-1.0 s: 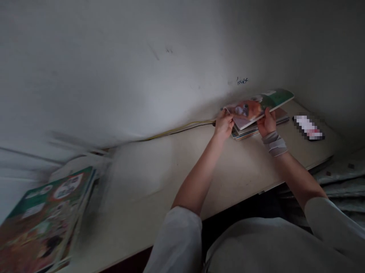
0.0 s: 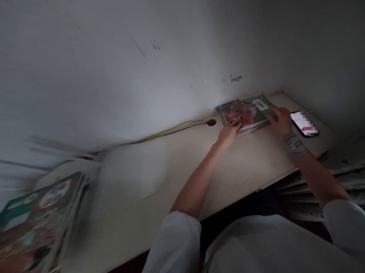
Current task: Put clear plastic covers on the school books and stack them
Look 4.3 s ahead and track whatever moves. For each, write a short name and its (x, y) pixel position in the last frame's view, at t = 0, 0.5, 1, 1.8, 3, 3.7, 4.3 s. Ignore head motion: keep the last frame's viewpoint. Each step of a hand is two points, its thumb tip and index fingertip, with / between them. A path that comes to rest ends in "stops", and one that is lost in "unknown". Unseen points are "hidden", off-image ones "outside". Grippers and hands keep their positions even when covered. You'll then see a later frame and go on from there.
left hand: (241, 130)/(241, 124) (241, 130)/(242, 123) (240, 136)/(239, 124) (172, 199)/(167, 189) (108, 258)/outside (213, 176)/(214, 162) (238, 127)/(241, 124)
right hand: (266, 116)/(269, 113) (271, 116)/(268, 111) (268, 118)/(267, 107) (194, 186)/(188, 180) (256, 120)/(249, 115) (257, 129)/(252, 123) (272, 117)/(269, 117)

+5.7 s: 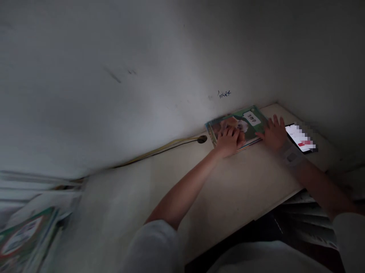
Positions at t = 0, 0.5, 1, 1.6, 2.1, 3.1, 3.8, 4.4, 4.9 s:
green biology textbook with monkey picture: (240, 127) (240, 130) (238, 129) (241, 130) (239, 130) (225, 143) stops
green and orange illustrated textbook: (20, 244) (20, 244) (20, 244) (20, 244) (20, 244) (20, 244) outside (125, 237) (185, 214)
left hand: (245, 141)/(239, 130) (233, 111)/(230, 114) (235, 111)/(232, 115) (242, 118)/(242, 114) (212, 175)/(211, 160) (203, 271)/(198, 236) outside outside outside/(156, 271)
right hand: (257, 133)/(262, 122) (247, 135)/(251, 124) (247, 135)/(252, 122) (250, 134)/(253, 125) (253, 132)/(256, 124) (221, 213)/(207, 199) (217, 223)/(208, 208) (215, 225)/(206, 208) (214, 226)/(205, 209)

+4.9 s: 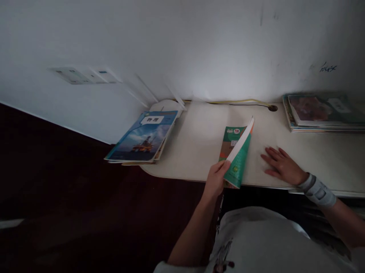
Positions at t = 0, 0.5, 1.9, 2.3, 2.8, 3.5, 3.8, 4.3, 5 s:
green and orange illustrated textbook: (238, 154) (244, 155) (240, 151) (241, 153) (241, 152) (235, 152) (233, 151) (235, 153) (230, 152)
left hand: (230, 161)/(231, 168) (231, 163)/(231, 167) (229, 168)/(230, 162) (227, 171)/(229, 168) (237, 173)/(241, 170) (237, 174)/(238, 174) (239, 175)/(239, 175) (239, 176)/(240, 177) (188, 165)/(184, 168)
right hand: (266, 171)/(261, 156) (267, 168)/(264, 153) (244, 179)/(237, 167) (259, 190)/(258, 172) (252, 178)/(251, 162) (238, 182)/(242, 163) (235, 181)/(242, 172) (245, 178)/(242, 179) (271, 162)/(275, 167)

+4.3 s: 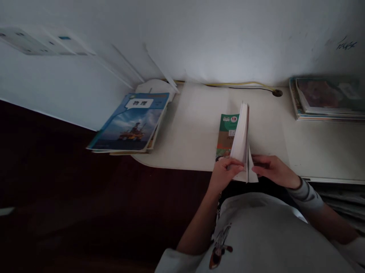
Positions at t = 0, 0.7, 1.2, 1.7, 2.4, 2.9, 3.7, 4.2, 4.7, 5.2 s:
green and orange illustrated textbook: (240, 143) (233, 141) (241, 146) (234, 151) (235, 150) (234, 150) (242, 153) (244, 155) (243, 156) (246, 159)
clear plastic book cover: (259, 133) (259, 133) hidden hidden hidden hidden hidden hidden hidden (270, 148)
left hand: (243, 166)/(243, 167) (186, 154)/(181, 157) (234, 173)/(230, 150) (259, 169)/(264, 164) (262, 170)/(268, 166) (263, 170)/(269, 166) (280, 174)/(285, 167) (279, 181)/(284, 174) (281, 184)/(286, 179) (283, 187)/(287, 183)
right hand: (251, 169)/(246, 170) (275, 152)/(279, 157) (287, 149)/(288, 159) (277, 161)/(281, 146) (285, 156)/(281, 156) (289, 155)/(287, 158) (290, 154)/(289, 143) (282, 149)/(283, 136) (282, 140)/(281, 128) (280, 123)/(276, 119)

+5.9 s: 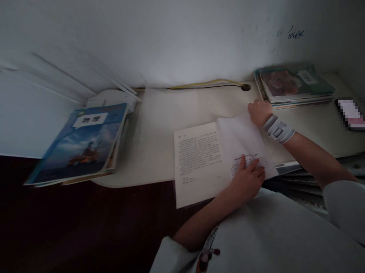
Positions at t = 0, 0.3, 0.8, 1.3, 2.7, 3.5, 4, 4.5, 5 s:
green and orange illustrated textbook: (222, 159) (222, 159) (225, 156) (221, 146) (231, 138) (231, 136) (232, 135) (234, 136) (238, 149)
clear plastic book cover: (248, 143) (247, 144) (246, 149) (236, 126) (234, 101) (231, 103) (230, 104) (233, 104) (239, 133)
left hand: (260, 179)/(263, 175) (264, 190)/(267, 177) (242, 117)/(244, 118) (218, 88)/(212, 94) (185, 109)/(192, 109) (196, 128)/(190, 121) (203, 132)/(196, 122) (197, 130)/(193, 137) (198, 153)/(201, 145)
right hand: (252, 108)/(250, 109) (248, 113)/(246, 114) (244, 116)/(242, 116) (258, 131)/(260, 117) unknown

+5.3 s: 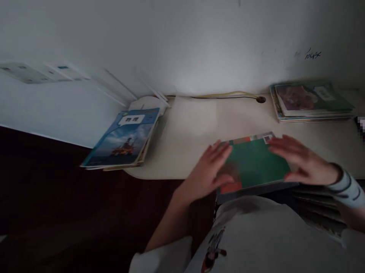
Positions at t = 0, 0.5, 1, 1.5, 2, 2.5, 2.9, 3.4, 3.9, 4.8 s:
green and orange illustrated textbook: (253, 163) (250, 164) (250, 163) (253, 170) (255, 171) (252, 152) (254, 139) (248, 148) (247, 146) (250, 149)
clear plastic book cover: (253, 165) (250, 167) (250, 166) (254, 172) (256, 173) (253, 153) (255, 139) (248, 148) (247, 147) (250, 149)
left hand: (233, 178)/(234, 149) (233, 141)/(232, 134) (240, 134)/(238, 139) (245, 132)/(242, 135) (224, 148)/(220, 150) (208, 115)/(207, 119) (208, 105)/(209, 107) (221, 132)/(217, 136) (215, 127)/(219, 128) (217, 127)/(213, 130)
right hand: (279, 181)/(267, 154) (261, 192)/(252, 176) (256, 194)/(249, 178) (270, 139)/(266, 130) (267, 138)/(271, 140) (287, 110)/(289, 113) (280, 95)/(283, 100) (253, 142)/(245, 123) (244, 172)/(229, 170) (244, 179)/(235, 166)

